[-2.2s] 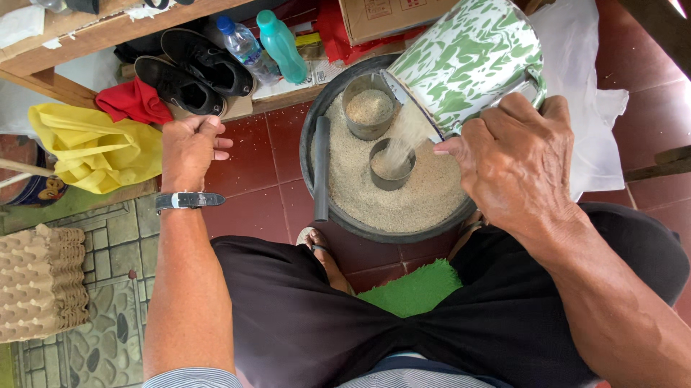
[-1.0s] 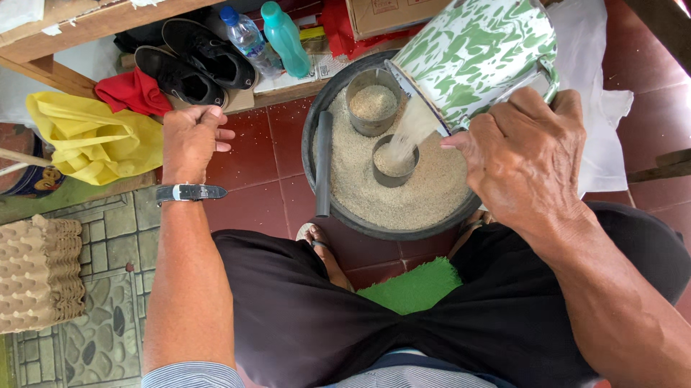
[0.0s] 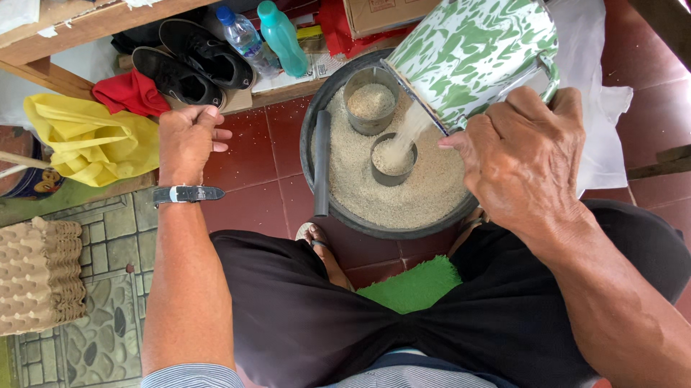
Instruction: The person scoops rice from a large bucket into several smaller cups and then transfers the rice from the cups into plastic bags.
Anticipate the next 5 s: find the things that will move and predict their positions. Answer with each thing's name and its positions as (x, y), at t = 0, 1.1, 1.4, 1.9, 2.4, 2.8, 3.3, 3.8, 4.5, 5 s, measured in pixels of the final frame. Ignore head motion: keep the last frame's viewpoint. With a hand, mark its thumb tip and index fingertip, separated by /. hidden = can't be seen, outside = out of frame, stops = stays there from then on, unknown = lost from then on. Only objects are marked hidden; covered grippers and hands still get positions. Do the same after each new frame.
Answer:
green and white marbled enamel mug: (473, 58) (479, 60) (476, 60) (501, 45) (454, 72) (455, 108) (471, 98) (454, 86) (467, 77) (447, 81)
left hand: (212, 108)/(222, 112) (212, 107)/(224, 111) (212, 106)/(224, 110) (211, 106)/(224, 113) (213, 111)/(220, 112) (219, 103)/(226, 105) (226, 100)/(236, 104) stops
right hand: (432, 122)/(489, 152) (448, 113)/(488, 152) (459, 116)/(482, 156) (485, 99)/(494, 128) (446, 123)/(448, 121) (448, 139)/(462, 135) (471, 109)/(506, 112) (448, 128)/(469, 138) (452, 136)/(476, 142) (434, 141)/(462, 154)

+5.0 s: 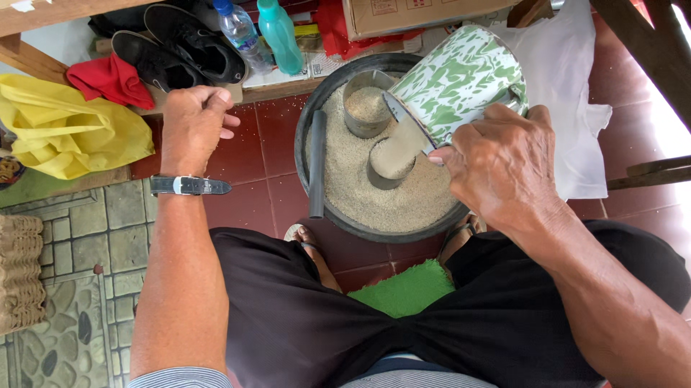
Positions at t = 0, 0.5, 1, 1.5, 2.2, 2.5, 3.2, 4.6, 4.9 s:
green and white marbled enamel mug: (457, 86) (465, 80) (465, 76) (463, 84) (451, 117) (451, 116) (467, 105) stops
gray plastic leveling pipe: (317, 164) (317, 164) (317, 164) (317, 164) (317, 164) (317, 164) (310, 147) (387, 133) (387, 133)
left hand: (223, 94)/(231, 97) (223, 92)/(232, 97) (222, 92)/(230, 95) (222, 92)/(232, 96) (240, 113)/(242, 116) (303, 162)/(295, 170) (303, 166)/(306, 175) (350, 131)/(346, 123) (349, 131)/(345, 130)
right hand: (441, 144)/(467, 158) (449, 143)/(471, 150) (447, 134)/(469, 145) (454, 124)/(475, 142) (473, 117)/(472, 136) (476, 115)/(491, 125) (521, 107)/(535, 103) (435, 137)/(440, 128) (437, 141)/(437, 135)

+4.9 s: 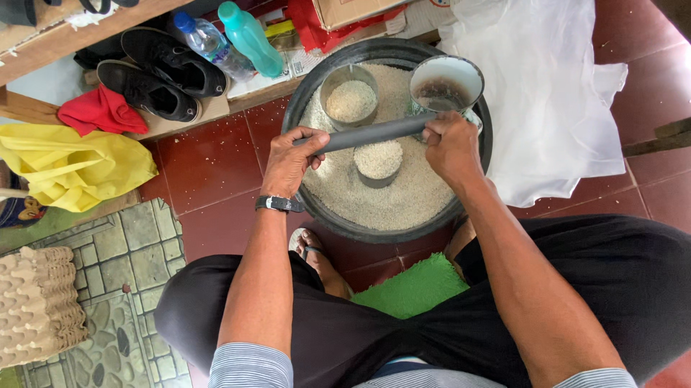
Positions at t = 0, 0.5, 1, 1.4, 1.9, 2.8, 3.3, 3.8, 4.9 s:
small dark metal measuring cup: (378, 163) (378, 163) (378, 163) (378, 163) (375, 166) (361, 170) (370, 170) (414, 123) (416, 66)
wider metal measuring cup: (350, 97) (350, 97) (350, 97) (350, 97) (350, 97) (350, 97) (350, 97) (353, 99) (362, 119)
gray plastic leveling pipe: (369, 134) (373, 165) (367, 173) (305, 170) stops
left hand: (328, 137)/(325, 136) (326, 162)/(323, 162) (329, 195)/(327, 183) (317, 212)/(312, 201) (327, 190)/(311, 195) (345, 145)/(358, 153) (354, 152)/(361, 152) (332, 99)/(327, 111) (342, 132)/(345, 132)
right hand: (426, 132)/(426, 126) (432, 164)/(427, 162) (432, 159)/(415, 156) (419, 127)/(408, 111) (375, 204)/(393, 149) (354, 198)/(367, 131) (368, 163)/(375, 155) (415, 117)/(428, 111) (414, 57)/(443, 29)

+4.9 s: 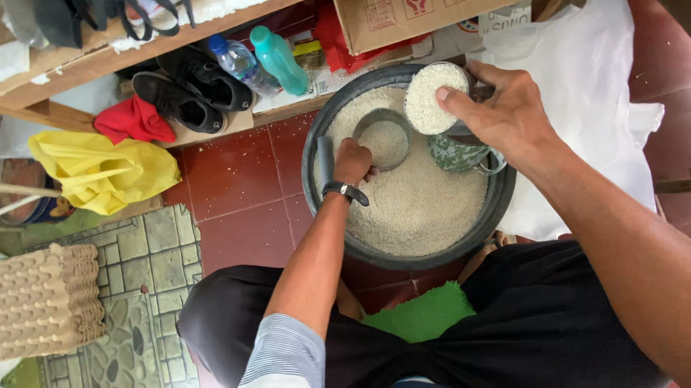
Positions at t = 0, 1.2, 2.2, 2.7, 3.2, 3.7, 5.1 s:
small dark metal measuring cup: (441, 99) (426, 75) (427, 59) (419, 61) (429, 47) (413, 56) (398, 61)
left hand: (361, 152)/(364, 152) (238, 160)/(243, 165) (242, 163)/(246, 169) (243, 164)/(247, 168) (241, 165)/(246, 171) stops
right hand: (440, 93)/(470, 64) (433, 68)/(440, 51) (424, 62)/(445, 16) (417, 61)/(437, 12) (428, 48)/(449, 12) (413, 54)/(428, 6) (400, 63)/(421, 40)

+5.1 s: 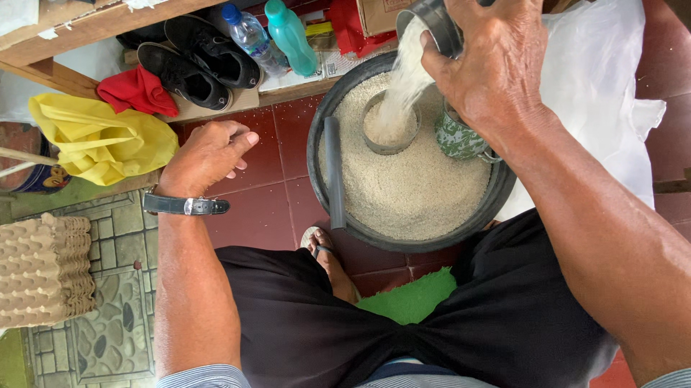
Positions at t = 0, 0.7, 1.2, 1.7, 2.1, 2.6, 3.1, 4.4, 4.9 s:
small dark metal measuring cup: (430, 28) (439, 21) (408, 27) (428, 33) (404, 41) (430, 34) (412, 47) (401, 49) (419, 49)
left hand: (252, 136)/(255, 144) (253, 136)/(254, 147) (248, 137)/(251, 146) (242, 141)/(246, 149) (242, 141)/(246, 150) (240, 143)/(244, 152) (237, 148)/(242, 154) (239, 145)/(244, 151) (240, 142)/(246, 150)
right hand: (427, 36)/(450, 12) (442, 24)/outside (414, 32)/(420, 6) (425, 39)/(454, 15) (406, 51)/(428, 26) (430, 29)/outside (412, 53)/(428, 24) (416, 66)/(424, 37) (428, 62)/(445, 27)

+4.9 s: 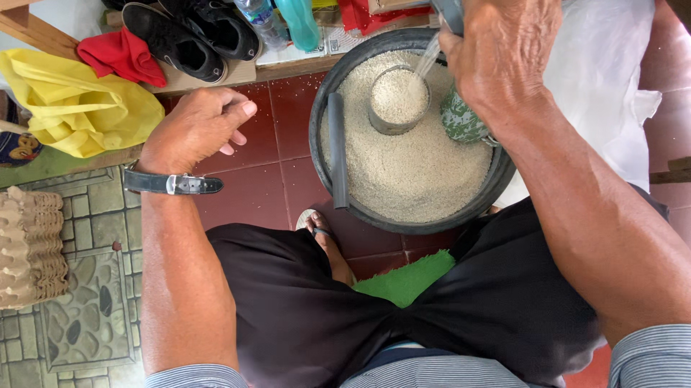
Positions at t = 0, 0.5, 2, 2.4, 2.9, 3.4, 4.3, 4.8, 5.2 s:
small dark metal measuring cup: (448, 14) (446, 22) (394, 165) (394, 165) (402, 160) (461, 155) (549, 151) hidden hidden
translucent white plastic bag: hidden hidden hidden (568, 103) (558, 113) (557, 113) outside (581, 81) (532, 139)
left hand: (249, 105)/(253, 117) (260, 103)/(264, 115) (282, 92)/(281, 103) (360, 153)/(350, 154) (379, 157)/(382, 159) (442, 149)/(438, 153) outside (496, 146)/(530, 126) (487, 183)/(506, 161)
right hand: (450, 32)/outside (433, 34)/(468, 1) (623, 98)/(585, 84) (588, 132)/(626, 125) (595, 144)/(614, 137) (584, 151)/(597, 146) outside (565, 183)/outside (574, 221)/(593, 189)

